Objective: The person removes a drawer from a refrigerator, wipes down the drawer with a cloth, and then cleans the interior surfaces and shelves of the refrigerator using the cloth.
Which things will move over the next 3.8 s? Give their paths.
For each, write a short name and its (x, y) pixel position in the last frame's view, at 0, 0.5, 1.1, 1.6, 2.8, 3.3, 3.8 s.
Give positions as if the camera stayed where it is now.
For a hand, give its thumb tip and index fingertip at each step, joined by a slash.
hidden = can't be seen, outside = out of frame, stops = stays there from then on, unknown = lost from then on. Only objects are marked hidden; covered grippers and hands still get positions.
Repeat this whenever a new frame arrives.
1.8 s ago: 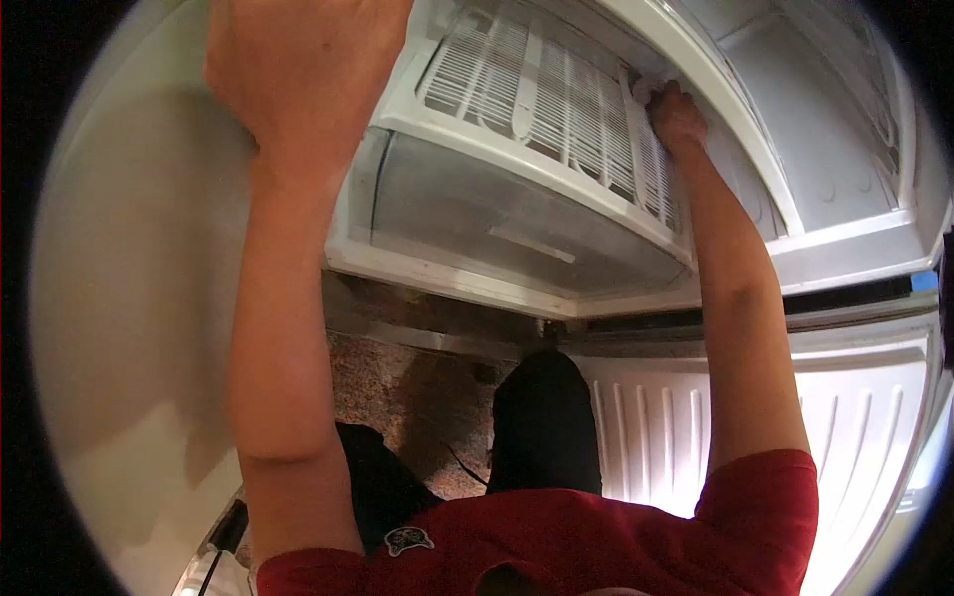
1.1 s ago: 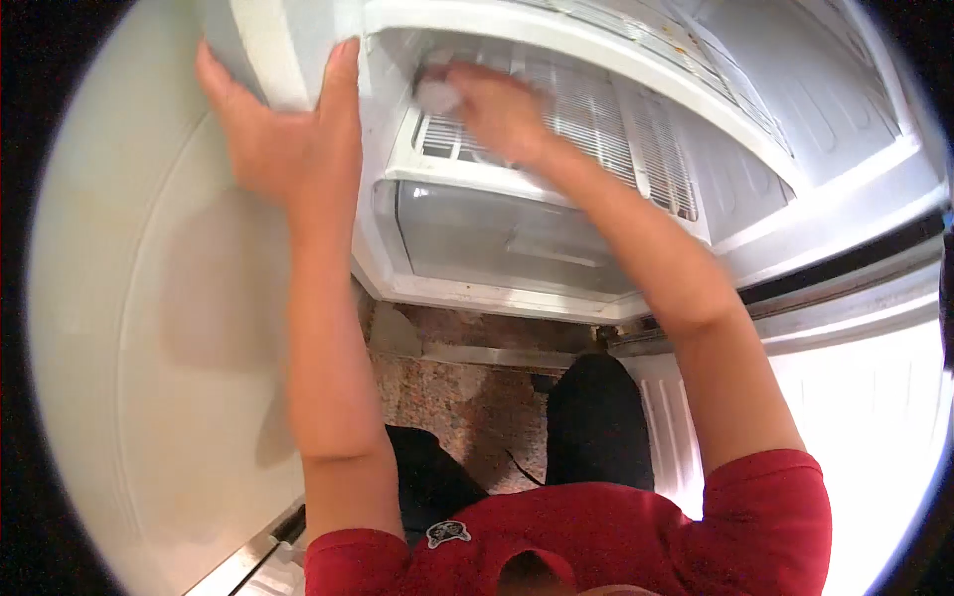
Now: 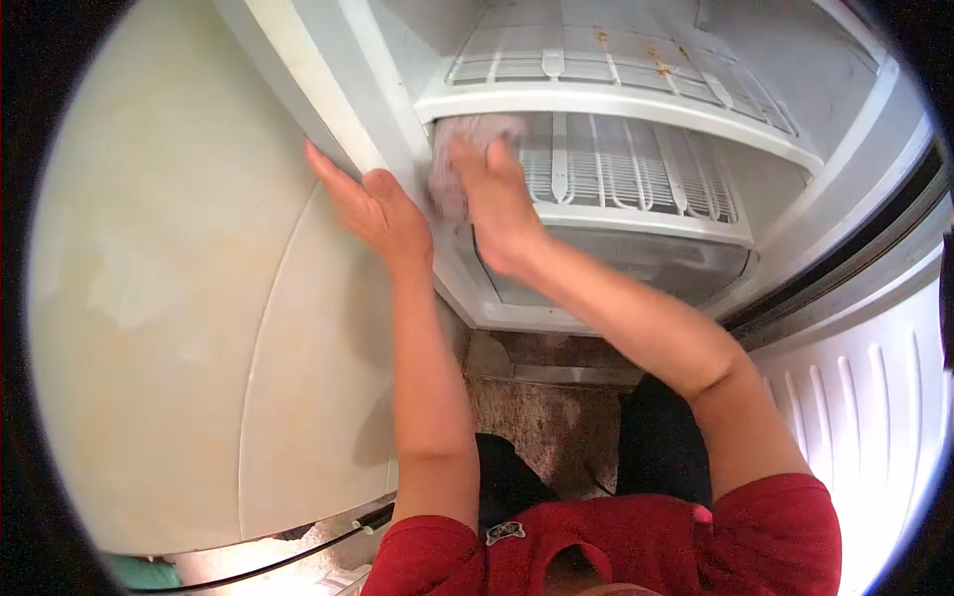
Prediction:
pale lilac cloth: (467, 156) (279, 74) (477, 252) (854, 195) (710, 316) (674, 334) (630, 343)
left hand: (375, 156)/(306, 147) (270, 245)/(284, 154) (433, 165)/(304, 143) (430, 143)/(312, 138) (442, 149)/(334, 130) (431, 144)/(321, 129) (417, 143)/(341, 119)
right hand: (453, 152)/(450, 148) (269, 75)/(282, 43) (439, 284)/(451, 264) (806, 213)/(827, 194) (688, 315)/(705, 307) (667, 318)/(673, 314) (653, 314)/(638, 313)

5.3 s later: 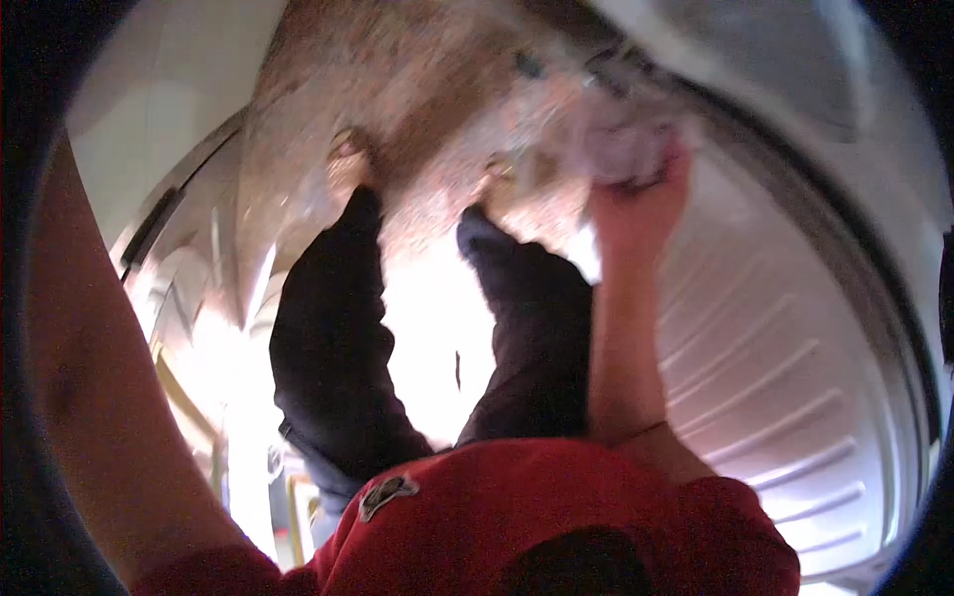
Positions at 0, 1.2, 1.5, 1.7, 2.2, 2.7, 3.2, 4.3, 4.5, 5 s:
pale lilac cloth: (626, 142) (583, 266) (563, 317) (558, 350) (571, 374) (564, 400) (570, 449) (572, 489) (571, 490) (528, 514)
clear plastic refrigerator drawer: (760, 67) outside (687, 6) (677, 24) (529, 100) (376, 283) (325, 402) (336, 503) (328, 508) (329, 506)
right hand: (664, 141)/(646, 116) (589, 271)/(580, 248) (571, 325)/(559, 303) (567, 355)/(556, 337) (583, 384)/(574, 372) (585, 397)/(576, 388) (587, 450)/(577, 440) (568, 494)/(565, 481) (568, 498)/(567, 478) (521, 523)/(527, 503)

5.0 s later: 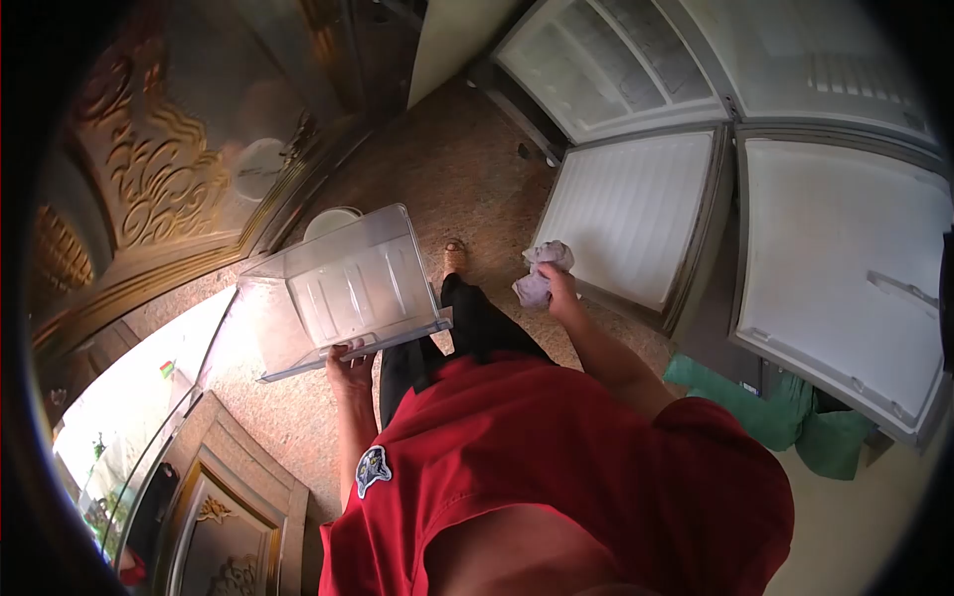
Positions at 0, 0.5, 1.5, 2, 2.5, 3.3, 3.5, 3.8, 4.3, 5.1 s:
pale lilac cloth: (543, 274) (523, 267) (468, 294) (408, 355) (336, 325) (264, 379) (264, 365) (240, 361) (241, 368) (247, 365)
clear plastic refrigerator drawer: (346, 294) (298, 345) (291, 465) (266, 486) (215, 495) (134, 447) (128, 441) (120, 436) (126, 432) (135, 422)
left hand: (342, 346)/(343, 339) (320, 389)/(324, 386) (319, 483)/(322, 476) (291, 506)/(290, 501) (239, 514)/(239, 511) (151, 472)/(147, 465) (145, 467)/(142, 461) (134, 463)/(134, 458) (141, 458)/(140, 455) (151, 452)/(152, 450)
right hand: (541, 264)/(541, 263) (522, 257)/(520, 252) (459, 286)/(455, 277) (399, 352)/(399, 337) (327, 326)/(331, 317) (255, 379)/(263, 368) (256, 364)/(264, 355) (230, 354)/(238, 345) (230, 363)/(240, 351) (237, 360)/(246, 349)

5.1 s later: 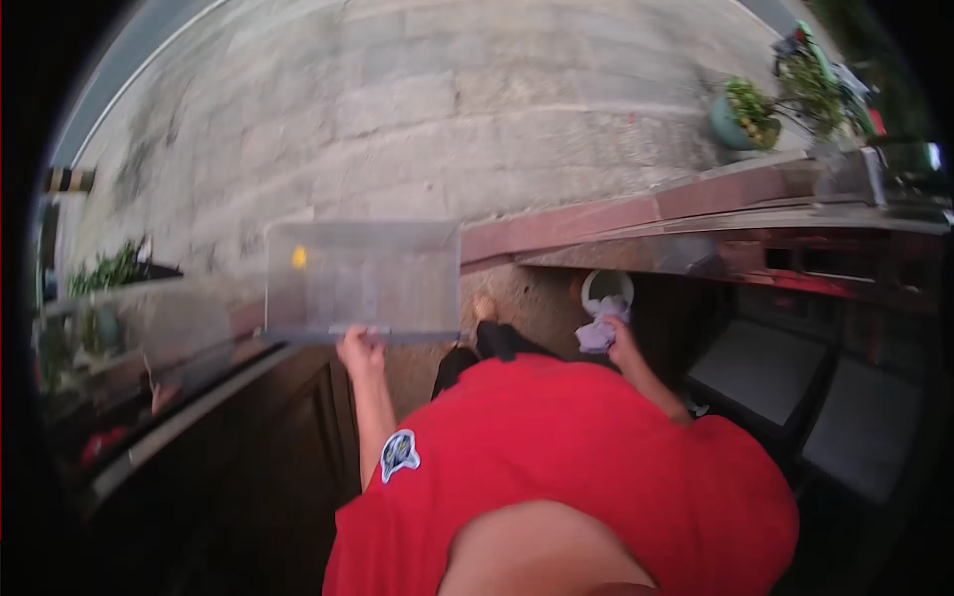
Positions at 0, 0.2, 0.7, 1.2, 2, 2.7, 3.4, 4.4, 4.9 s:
pale lilac cloth: (602, 326) (601, 324) (587, 319) (588, 336) (505, 302) (335, 307) (415, 332) (401, 340) (459, 308)
clear plastic refrigerator drawer: (365, 279) (356, 278) (354, 288) (356, 286) (360, 278) (377, 285) (381, 288) (387, 288) (380, 287)
left hand: (363, 329)/(356, 326) (356, 329)/(341, 321) (353, 346)/(335, 318) (349, 343)/(338, 316) (355, 334)/(341, 320) (363, 342)/(346, 312) (369, 342)/(354, 317) (372, 345)/(357, 323) (372, 339)/(359, 325)
right hand: (605, 317)/(602, 314) (601, 321)/(596, 319) (591, 317)/(587, 309) (589, 329)/(588, 322) (533, 310)/(514, 293) (370, 323)/(350, 318) (442, 342)/(416, 329) (423, 352)/(404, 335) (466, 315)/(455, 283)

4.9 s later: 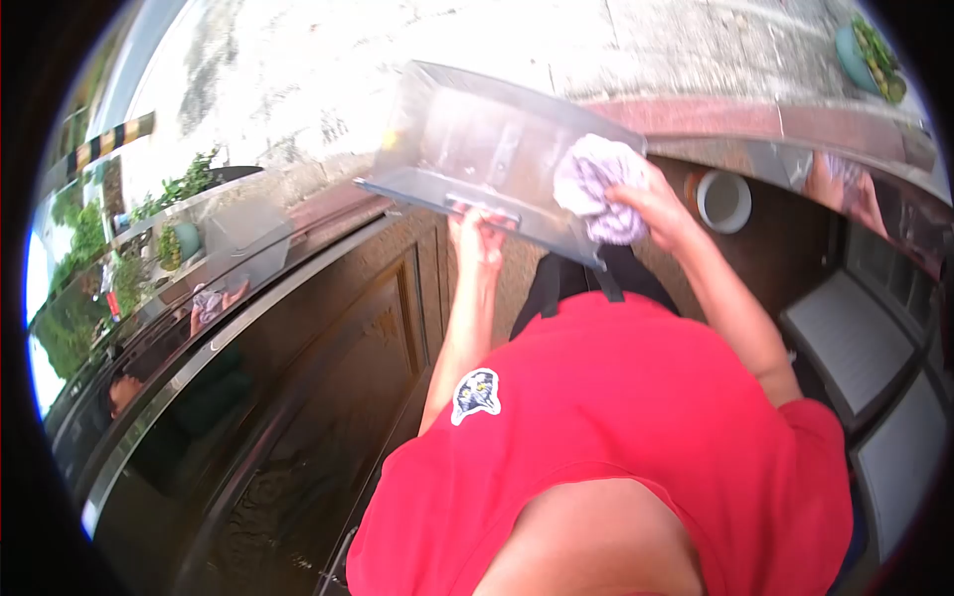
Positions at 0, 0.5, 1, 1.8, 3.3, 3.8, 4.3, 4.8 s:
pale lilac cloth: (602, 186) (643, 273) (641, 254) (624, 195) (656, 175) (653, 144) (649, 144) (641, 129)
clear plastic refrigerator drawer: (499, 156) (529, 180) (466, 119) (384, 60) (385, 137) (400, 103) (405, 92) (414, 88)
left hand: (489, 214)/(473, 199) (481, 203)/(484, 197) (427, 127)/(444, 136) (370, 80)/(389, 87) (389, 153)/(400, 150) (412, 134)/(419, 137) (416, 128)/(430, 132) (410, 131)/(431, 140)
right hand: (611, 195)/(597, 156) (650, 276)/(660, 240) (655, 278)/(672, 250) (641, 227)/(668, 209) (682, 169)/(687, 156) (668, 140)/(674, 133) (663, 139)/(667, 134) (659, 130)/(661, 123)

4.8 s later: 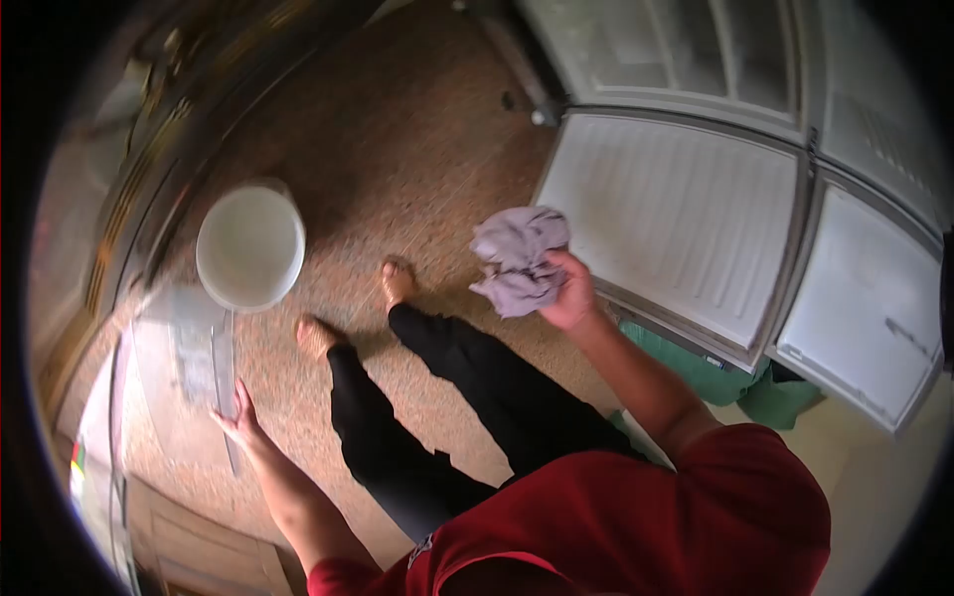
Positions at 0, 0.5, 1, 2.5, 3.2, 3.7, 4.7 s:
pale lilac cloth: (520, 259) (598, 236) (617, 164) (563, 45) (546, 27) (549, 17) (539, 20)
left hand: (212, 405)/(233, 389) (305, 319)/(311, 309) (424, 176)/(402, 167) outside outside stops
right hand: (549, 252)/(534, 234) (623, 229)/(607, 214) (638, 160)/(629, 161) (545, 37)/(555, 35) (555, 3)/(562, 2) (525, 11)/(537, 4) (521, 17)/(523, 6)

